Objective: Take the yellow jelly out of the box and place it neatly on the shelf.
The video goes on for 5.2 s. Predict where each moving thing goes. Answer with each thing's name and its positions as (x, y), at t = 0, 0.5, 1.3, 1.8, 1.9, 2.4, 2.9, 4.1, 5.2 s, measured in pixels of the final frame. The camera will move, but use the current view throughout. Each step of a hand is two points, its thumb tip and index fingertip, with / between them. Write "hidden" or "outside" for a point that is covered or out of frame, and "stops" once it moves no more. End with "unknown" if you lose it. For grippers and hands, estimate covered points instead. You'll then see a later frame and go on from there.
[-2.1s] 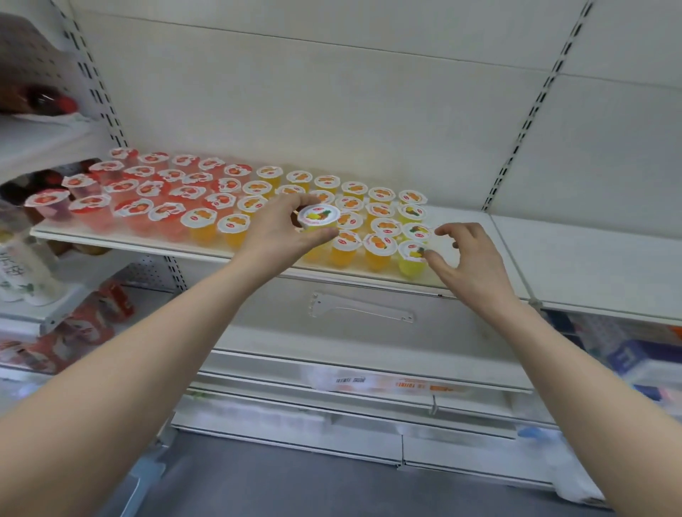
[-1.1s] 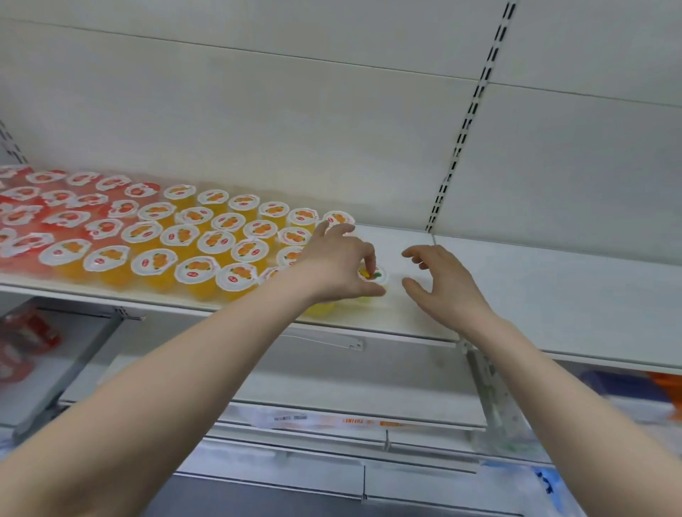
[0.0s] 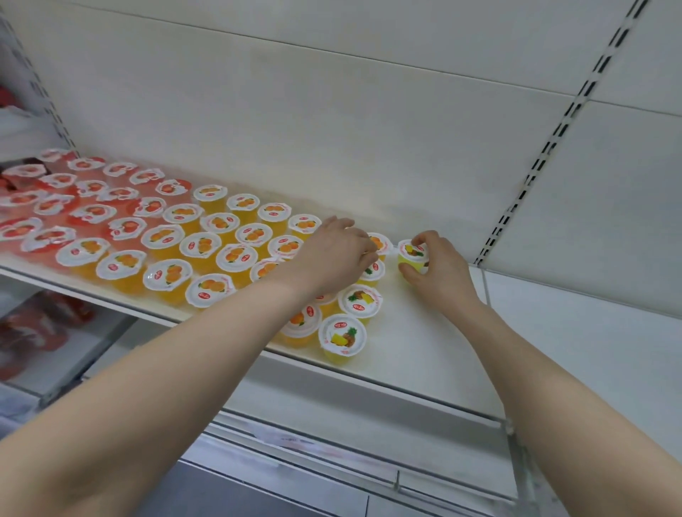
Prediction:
left hand: (375, 250)/(374, 244) (358, 241)/(357, 230) outside outside outside outside outside outside outside
right hand: (404, 269)/(414, 248) (406, 259)/(411, 225) outside outside outside outside outside outside outside

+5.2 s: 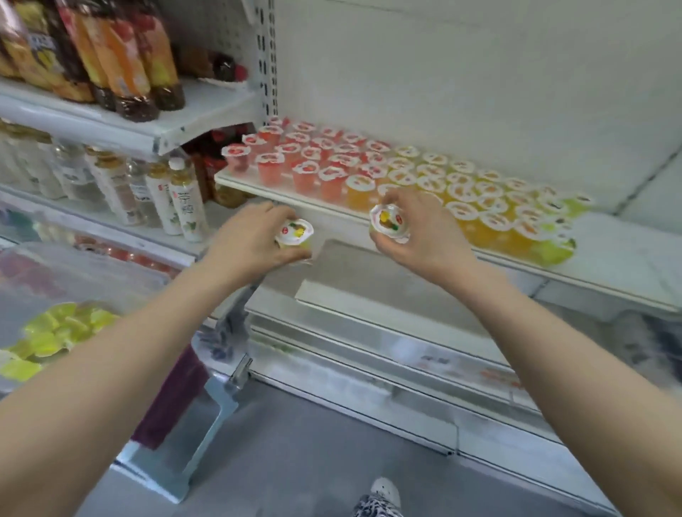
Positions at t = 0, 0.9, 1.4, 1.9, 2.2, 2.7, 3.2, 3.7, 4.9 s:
yellow jelly cup: (388, 222) (613, 227) (587, 214) stops
yellow jelly cup: (294, 235) (531, 188) (531, 182) (586, 190) (614, 228) (604, 238) stops
left hand: (310, 255)/(295, 221) (560, 202)/(540, 171) (563, 195)/(538, 166) (618, 204)/(595, 174) (631, 239)/(625, 209) (617, 250)/(609, 228) (605, 204)/(585, 193) (422, 181)/(407, 167) (30, 324)/(25, 316)
right hand: (376, 234)/(385, 205) (603, 233)/(617, 219) (583, 221)/(591, 212) (623, 225)/(625, 206) (645, 230)/(647, 212) (649, 223)/(650, 205) (625, 205)/(624, 186) (472, 181)/(470, 158) (114, 298)/(92, 287)

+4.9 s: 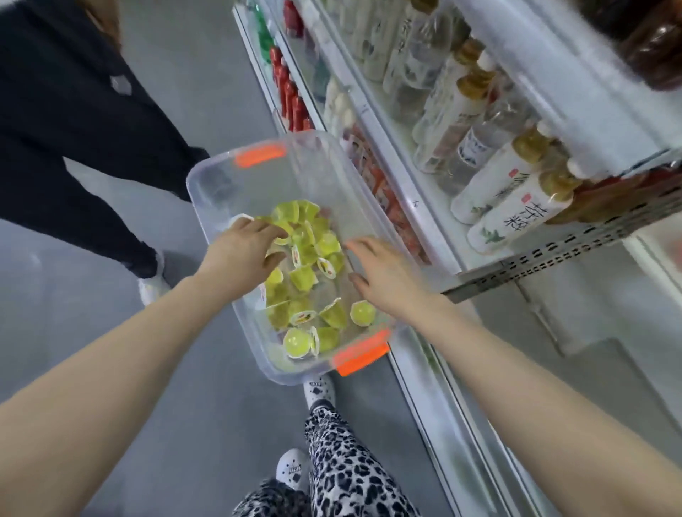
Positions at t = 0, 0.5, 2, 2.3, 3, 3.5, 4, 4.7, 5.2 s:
yellow jelly cup: hidden hidden (364, 253) (420, 278) outside hidden hidden hidden outside
yellow jelly cup: hidden hidden (308, 266) (324, 256) outside hidden hidden hidden hidden
left hand: (282, 254)/(282, 236) (276, 240)/(276, 230) (301, 285)/(309, 251) (317, 275)/(330, 242) outside unknown
right hand: (358, 275)/(346, 243) (334, 264)/(321, 258) (365, 270)/(367, 238) (409, 302)/(427, 260) outside unknown

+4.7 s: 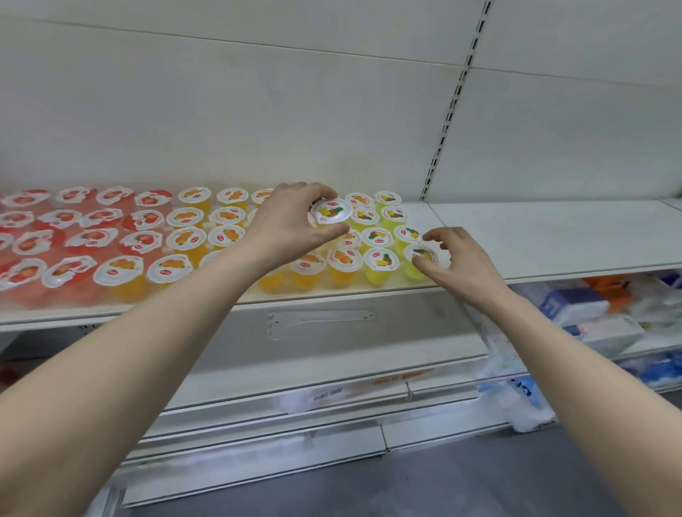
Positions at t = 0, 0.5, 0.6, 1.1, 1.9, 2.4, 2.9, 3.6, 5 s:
yellow jelly cup: (331, 213) (403, 190) (422, 192) (433, 216) (415, 197) (416, 197) (407, 199) stops
left hand: (348, 226)/(335, 198) (408, 201)/(407, 173) (424, 202)/(423, 176) (441, 225)/(432, 200) (381, 191)/(389, 190) (382, 190)/(390, 188) (354, 178)/(358, 167) (52, 210)/(51, 189) outside
right hand: (416, 260)/(424, 240) (464, 216)/(466, 194) (473, 215)/(473, 193) (459, 225)/(455, 202) (408, 209)/(413, 194) (411, 210)/(413, 193) (408, 184)/(404, 165) (159, 211)/(157, 185) outside

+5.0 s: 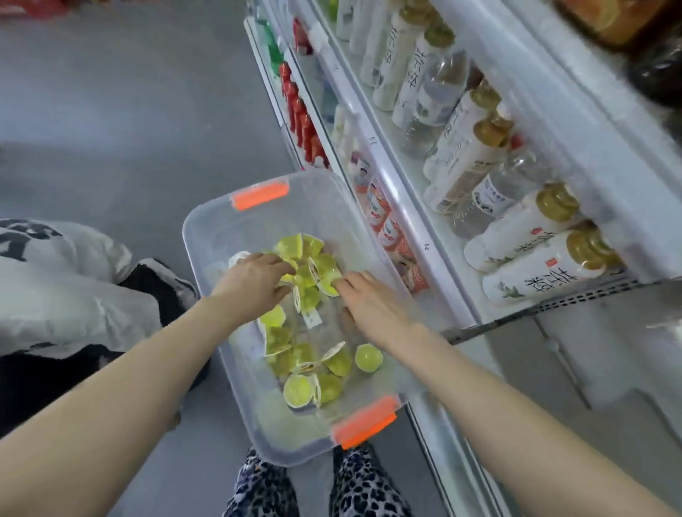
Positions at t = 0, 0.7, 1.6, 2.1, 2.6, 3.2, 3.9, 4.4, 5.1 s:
yellow jelly cup: hidden (326, 291) (349, 309) (463, 389) outside hidden hidden hidden hidden
yellow jelly cup: hidden hidden (310, 311) (362, 292) outside hidden hidden hidden hidden
left hand: (291, 285)/(295, 270) (279, 292)/(291, 274) (301, 326)/(306, 298) (353, 311)/(377, 283) outside unknown
right hand: (358, 306)/(338, 286) (340, 302)/(337, 271) (350, 317)/(357, 284) (447, 386)/(469, 372) outside unknown

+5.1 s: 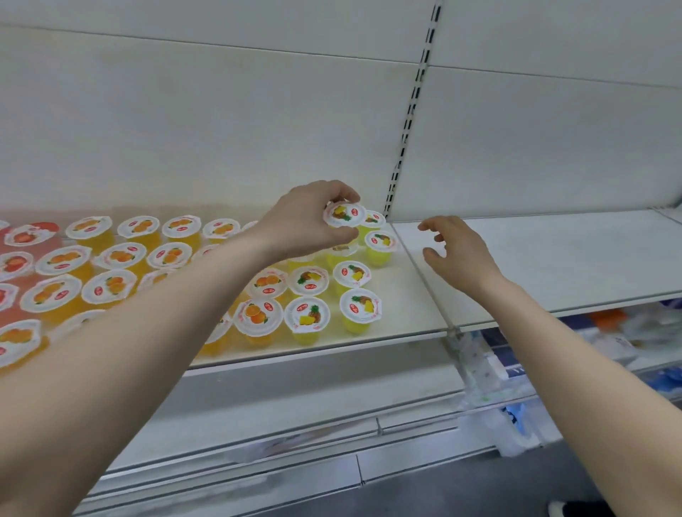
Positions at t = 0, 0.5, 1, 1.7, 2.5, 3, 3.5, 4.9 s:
yellow jelly cup: (344, 216) (416, 282) (406, 284) (393, 274) (395, 275) (395, 275) hidden hidden
left hand: (356, 231)/(357, 199) (418, 294)/(419, 269) (353, 238)/(358, 234) (323, 250)/(341, 248) (327, 241)/(344, 240) (319, 244)/(330, 236) (55, 307)/(76, 276) outside
right hand: (429, 250)/(421, 230) (463, 263)/(456, 244) (414, 278)/(419, 264) (387, 290)/(391, 272) (370, 246)/(379, 236) (378, 231)/(379, 216) (187, 260)/(190, 230) outside

